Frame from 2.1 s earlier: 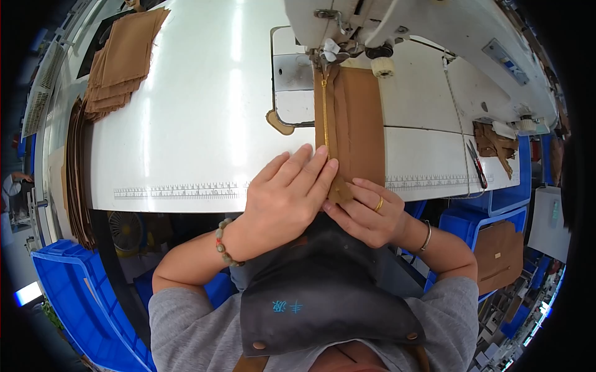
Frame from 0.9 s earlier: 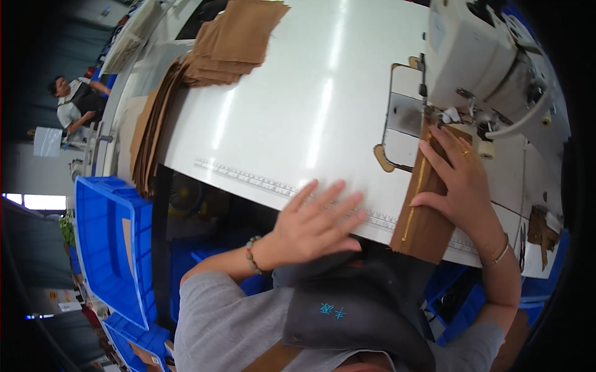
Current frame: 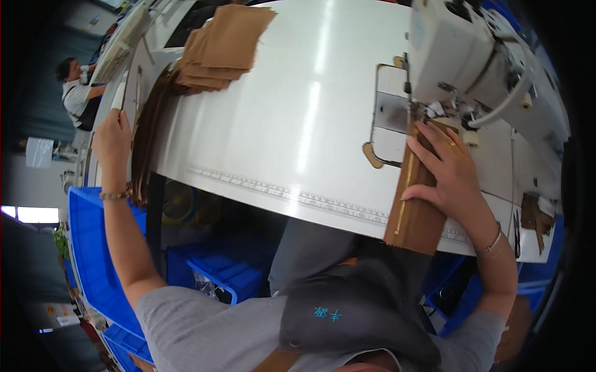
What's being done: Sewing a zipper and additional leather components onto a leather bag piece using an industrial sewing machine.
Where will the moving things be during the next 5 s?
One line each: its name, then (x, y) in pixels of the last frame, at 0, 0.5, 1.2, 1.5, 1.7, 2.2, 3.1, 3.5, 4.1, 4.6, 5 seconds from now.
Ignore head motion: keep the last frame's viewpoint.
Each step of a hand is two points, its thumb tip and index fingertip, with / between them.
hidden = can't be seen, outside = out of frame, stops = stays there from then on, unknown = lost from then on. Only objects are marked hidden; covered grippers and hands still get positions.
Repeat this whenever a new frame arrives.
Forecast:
brown fabric piece with gold zipper: (425, 191) (423, 191) (428, 192) (429, 190) (430, 189) (424, 187) (416, 199) (416, 196) (397, 191) (402, 194) (403, 207)
brown leather panel with slot: (133, 93) (353, 186) (344, 208) (344, 208) (343, 207) (335, 205) (341, 204) (337, 204) (321, 208) (327, 206) (324, 204)
left hand: (126, 114)/(122, 117) (365, 240)/(407, 199) (372, 191)/(385, 149) (381, 158)/(386, 139) (391, 134)/(394, 120) (381, 120)/(375, 118) (405, 127)/(401, 126) (398, 110)/(389, 118) (369, 121)/(378, 107) (388, 177)/(398, 126) (381, 201)/(397, 156)
right hand: (402, 197)/(413, 140) (406, 185)/(410, 140) (408, 189)/(414, 146) (410, 192)/(415, 148) (413, 191)/(416, 147) (404, 200)/(412, 141) (395, 199)/(406, 139) (393, 199)/(405, 139) (383, 190)/(395, 142) (391, 177)/(401, 143) (411, 160)/(419, 153)

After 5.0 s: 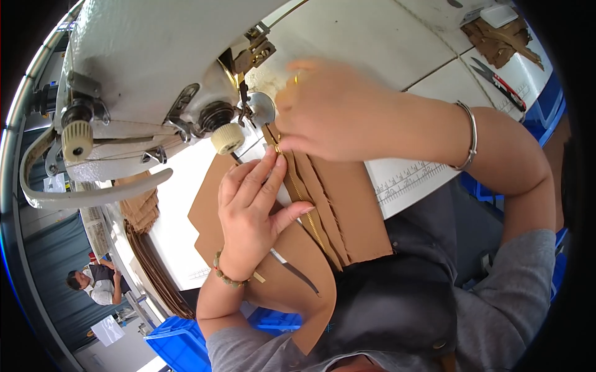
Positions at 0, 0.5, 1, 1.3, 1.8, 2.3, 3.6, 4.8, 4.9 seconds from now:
brown fabric piece with gold zipper: (333, 191) (335, 190) (336, 185) (337, 183) (337, 183) (335, 179) (339, 179) (343, 175) (344, 176)
left hand: (307, 205)/(279, 159) (310, 202)/(282, 156) (314, 198)/(287, 153) (313, 192)/(287, 151) (313, 190)/(288, 151) (317, 187)/(290, 148) (323, 184)/(289, 132) (326, 178)/(290, 126) (327, 178)/(291, 126)
right hand: (296, 147)/(300, 130) (279, 100)/(279, 96) (257, 106)/(266, 94) (297, 122)/(312, 114) (259, 105)/(279, 95) (270, 98)/(278, 89) unknown

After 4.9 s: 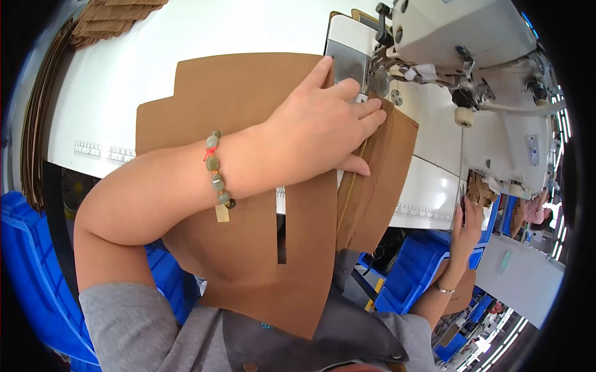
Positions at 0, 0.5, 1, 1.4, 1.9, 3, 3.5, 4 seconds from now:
red and black thread snips: (463, 210) (445, 128) (403, 99) (403, 94) (405, 99) (446, 125) (450, 152) (450, 152)
left hand: (356, 165)/(376, 111) (358, 165)/(375, 110) (356, 165)/(376, 111) (356, 167)/(374, 111) (361, 165)/(375, 109) (341, 172)/(370, 110) (344, 165)/(371, 103) (346, 166)/(370, 103)
right hand: (463, 209)/(467, 203) (439, 137)/(441, 118) (394, 104)/(398, 90) (392, 99)/(399, 87) (395, 104)/(397, 90) (447, 126)/(454, 117) unknown

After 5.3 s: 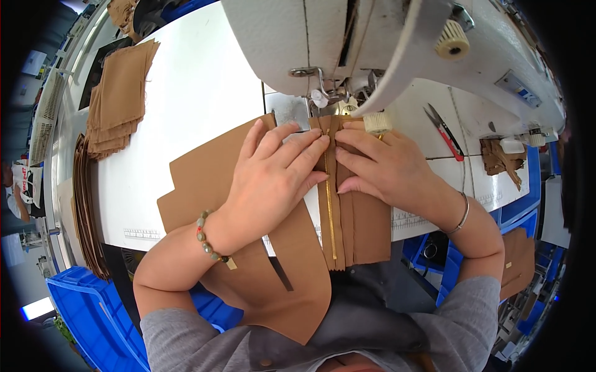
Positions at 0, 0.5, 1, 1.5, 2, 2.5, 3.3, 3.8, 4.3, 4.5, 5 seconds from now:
brown fabric piece with gold zipper: (352, 193) (353, 192) (353, 192) (352, 184) (351, 178) (350, 176) (353, 182) (352, 181) (376, 209) (378, 211) (382, 213)
brown leather panel with slot: (246, 232) (246, 232) (246, 232) (246, 232) (246, 232) (246, 232) (246, 232) (245, 230) (295, 232) (293, 230) (298, 221)
left hand: (317, 178)/(323, 138) (321, 181)/(326, 138) (320, 180)/(325, 135) (319, 170)/(322, 125) unknown
right hand: (345, 193)/(343, 155) (347, 195)/(345, 155) (346, 196)/(344, 155) (343, 186)/(339, 147) (339, 175)/(342, 142) (349, 223)/(332, 208) (325, 164)/(315, 128) (318, 181)/(315, 133) (336, 171)/(319, 141) (339, 170)/(324, 136) (342, 173)/(326, 138)

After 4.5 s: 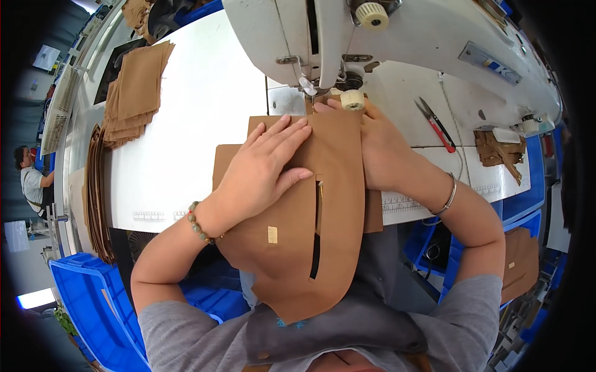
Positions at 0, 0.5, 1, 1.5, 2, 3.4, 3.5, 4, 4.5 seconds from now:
brown fabric piece with gold zipper: (372, 199) (376, 201) (375, 203) (379, 206) (381, 204) (380, 208) (381, 208) (379, 199) (378, 194)
brown leather panel with slot: (291, 214) (296, 205) (294, 194) (294, 165) stops
left hand: (306, 173)/(307, 126) (308, 150)/(310, 113) (305, 137)/(307, 105) (297, 101)/(289, 91) (304, 148)/(309, 115) (299, 145)/(310, 119) (300, 140)/(309, 118) (306, 139)/(306, 121) (311, 147)/(310, 121)
right hand: (336, 160)/(321, 128) (338, 163)/(322, 129) (341, 166)/(327, 131) (339, 167)/(317, 130) (339, 168)/(320, 133) (344, 166)/(326, 132) (344, 167)/(328, 133) (346, 165)/(329, 138) (334, 135)/(339, 111)

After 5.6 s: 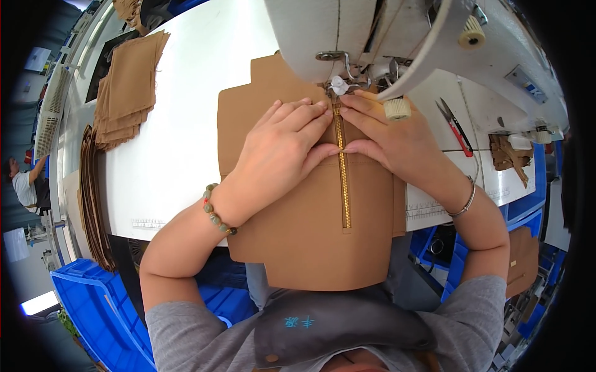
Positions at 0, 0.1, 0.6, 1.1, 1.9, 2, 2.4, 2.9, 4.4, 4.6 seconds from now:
brown fabric piece with gold zipper: (399, 203) (399, 204) (399, 204) (399, 202) (398, 178) (398, 183) (399, 202) stops
right hand: (347, 151)/(344, 112) (348, 150)/(344, 112) (346, 151)/(345, 116) (345, 150)/(346, 117) (403, 68)/(394, 61) (405, 72)/(396, 66) (344, 151)/(345, 119) (345, 155)/(345, 122) (345, 147)/(342, 119) (344, 152)/(340, 120)

